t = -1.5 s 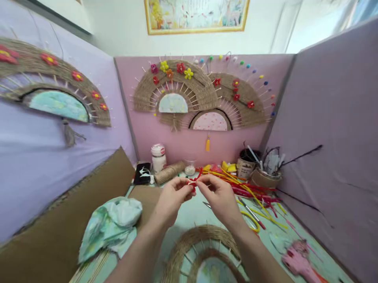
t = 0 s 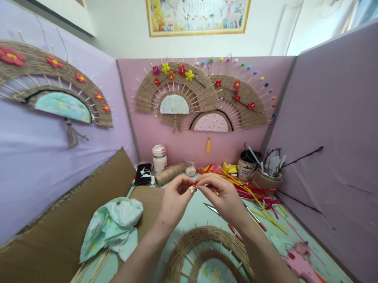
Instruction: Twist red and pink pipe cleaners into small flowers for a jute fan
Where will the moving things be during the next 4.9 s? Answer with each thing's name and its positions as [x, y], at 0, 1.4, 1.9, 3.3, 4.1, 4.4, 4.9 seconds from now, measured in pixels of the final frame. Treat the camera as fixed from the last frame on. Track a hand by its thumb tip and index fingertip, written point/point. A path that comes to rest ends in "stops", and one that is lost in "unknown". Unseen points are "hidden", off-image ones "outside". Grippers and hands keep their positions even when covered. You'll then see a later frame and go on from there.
left hand: [199, 187]/[196, 185] [197, 182]/[190, 179] [199, 188]/[195, 183] [196, 185]/[198, 183] [193, 181]/[192, 177] [195, 182]/[195, 180] [189, 177]/[186, 175]
right hand: [200, 186]/[197, 189] [201, 182]/[199, 185] [201, 185]/[200, 191] [202, 186]/[200, 191] [197, 185]/[196, 190] [200, 183]/[199, 188] [204, 182]/[203, 182]

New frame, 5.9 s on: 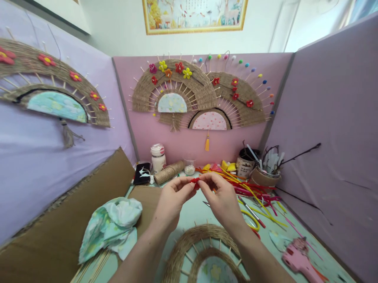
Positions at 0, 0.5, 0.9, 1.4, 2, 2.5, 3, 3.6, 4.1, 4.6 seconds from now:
red pipe cleaner flower with white stamens: [196, 183] [193, 182] [193, 183] [195, 187] [197, 194] [195, 196] [191, 191] [191, 188] [194, 186] [198, 196]
left hand: [196, 183]/[196, 180] [194, 183]/[192, 180] [193, 184]/[190, 181] [194, 188]/[192, 185] [196, 197]/[194, 191] [194, 195]/[190, 195] [190, 189]/[188, 191] [192, 188]/[190, 188] [194, 185]/[193, 186] [197, 195]/[199, 200]
right hand: [201, 181]/[199, 182] [209, 177]/[203, 175] [207, 178]/[217, 158] [197, 187]/[195, 184] [196, 190]/[197, 194] [195, 191]/[198, 196] [196, 188]/[197, 189] [199, 188]/[192, 189] [199, 183]/[196, 185] [198, 195]/[199, 193]

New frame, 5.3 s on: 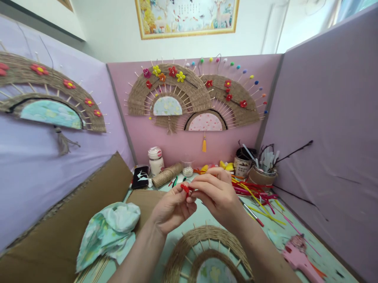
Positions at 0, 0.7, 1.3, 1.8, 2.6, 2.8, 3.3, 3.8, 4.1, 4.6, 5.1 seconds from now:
red pipe cleaner flower with white stamens: [187, 190] [187, 189] [195, 202] [190, 193] [192, 195] [193, 194] [197, 200] [190, 188] [187, 186] [188, 185] [189, 188]
left hand: [187, 188]/[188, 185] [190, 190]/[189, 187] [194, 196]/[201, 200] [191, 191]/[188, 193] [193, 195]/[191, 196] [195, 195]/[192, 195] [192, 199]/[201, 208] [189, 190]/[191, 189] [189, 184]/[187, 184] [190, 185]/[190, 185] [189, 188]/[192, 187]
right hand: [195, 192]/[189, 185] [194, 189]/[192, 191] [194, 196]/[196, 202] [199, 189]/[195, 184] [197, 192]/[195, 196] [196, 192]/[199, 198] [197, 201]/[201, 202] [195, 186]/[196, 193] [191, 187]/[192, 189] [191, 189]/[188, 190] [193, 189]/[192, 194]

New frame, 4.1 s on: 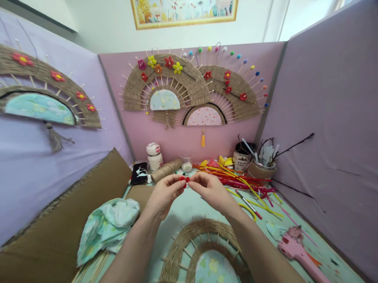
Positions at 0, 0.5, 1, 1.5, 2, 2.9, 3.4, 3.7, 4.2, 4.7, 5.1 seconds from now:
red pipe cleaner flower with white stamens: [185, 181] [186, 180] [187, 184] [189, 185] [190, 191] [191, 187] [190, 188] [191, 186] [188, 183] [188, 181] [190, 184]
left hand: [187, 180]/[185, 179] [188, 180]/[188, 180] [187, 184]/[190, 182] [189, 182]/[189, 184] [193, 186]/[190, 188] [191, 186]/[191, 188] [191, 183]/[189, 184] [191, 181]/[190, 183] [189, 181]/[187, 180] [190, 182]/[190, 177] [189, 185]/[194, 184]
right hand: [189, 182]/[190, 184] [189, 184]/[187, 186] [192, 184]/[190, 189] [193, 184]/[193, 192] [193, 185]/[194, 190] [193, 186]/[194, 189] [193, 185]/[192, 187] [194, 182]/[194, 185] [194, 179]/[193, 181] [193, 181]/[191, 184] [195, 182]/[192, 185]

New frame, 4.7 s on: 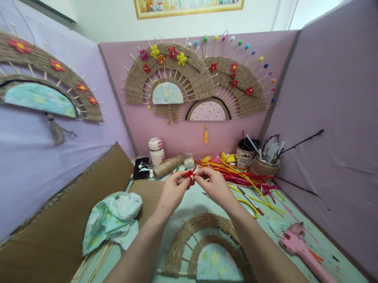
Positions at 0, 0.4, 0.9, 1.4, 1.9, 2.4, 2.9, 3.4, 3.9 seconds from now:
left hand: [192, 177]/[192, 172] [192, 180]/[196, 179] [189, 180]/[192, 177] [189, 181]/[192, 182] [189, 178]/[189, 179] [191, 182]/[193, 182] [191, 182]/[192, 183] [192, 175]/[193, 172] [196, 176]/[198, 170]

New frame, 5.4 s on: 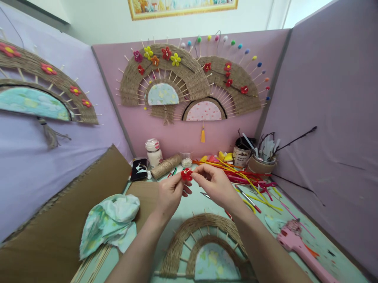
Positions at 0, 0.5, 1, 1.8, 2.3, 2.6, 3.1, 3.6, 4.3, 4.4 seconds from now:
red pipe cleaner flower with white stamens: [187, 175] [189, 178] [194, 180] [194, 183] [193, 181] [192, 179] [187, 174] [188, 176] stops
left hand: [188, 176]/[193, 179] [188, 181]/[193, 179] [189, 182]/[196, 186] [194, 183]/[196, 193] [194, 182]/[195, 190] [194, 179]/[195, 188] [191, 177]/[194, 182] [192, 180]/[190, 189] stops
right hand: [194, 174]/[192, 178] [194, 179]/[199, 186] [202, 168]/[201, 174] [198, 178]/[197, 182] [198, 179]/[194, 183] [197, 175]/[194, 179] [193, 177]/[187, 177] [193, 178]/[189, 183] stops

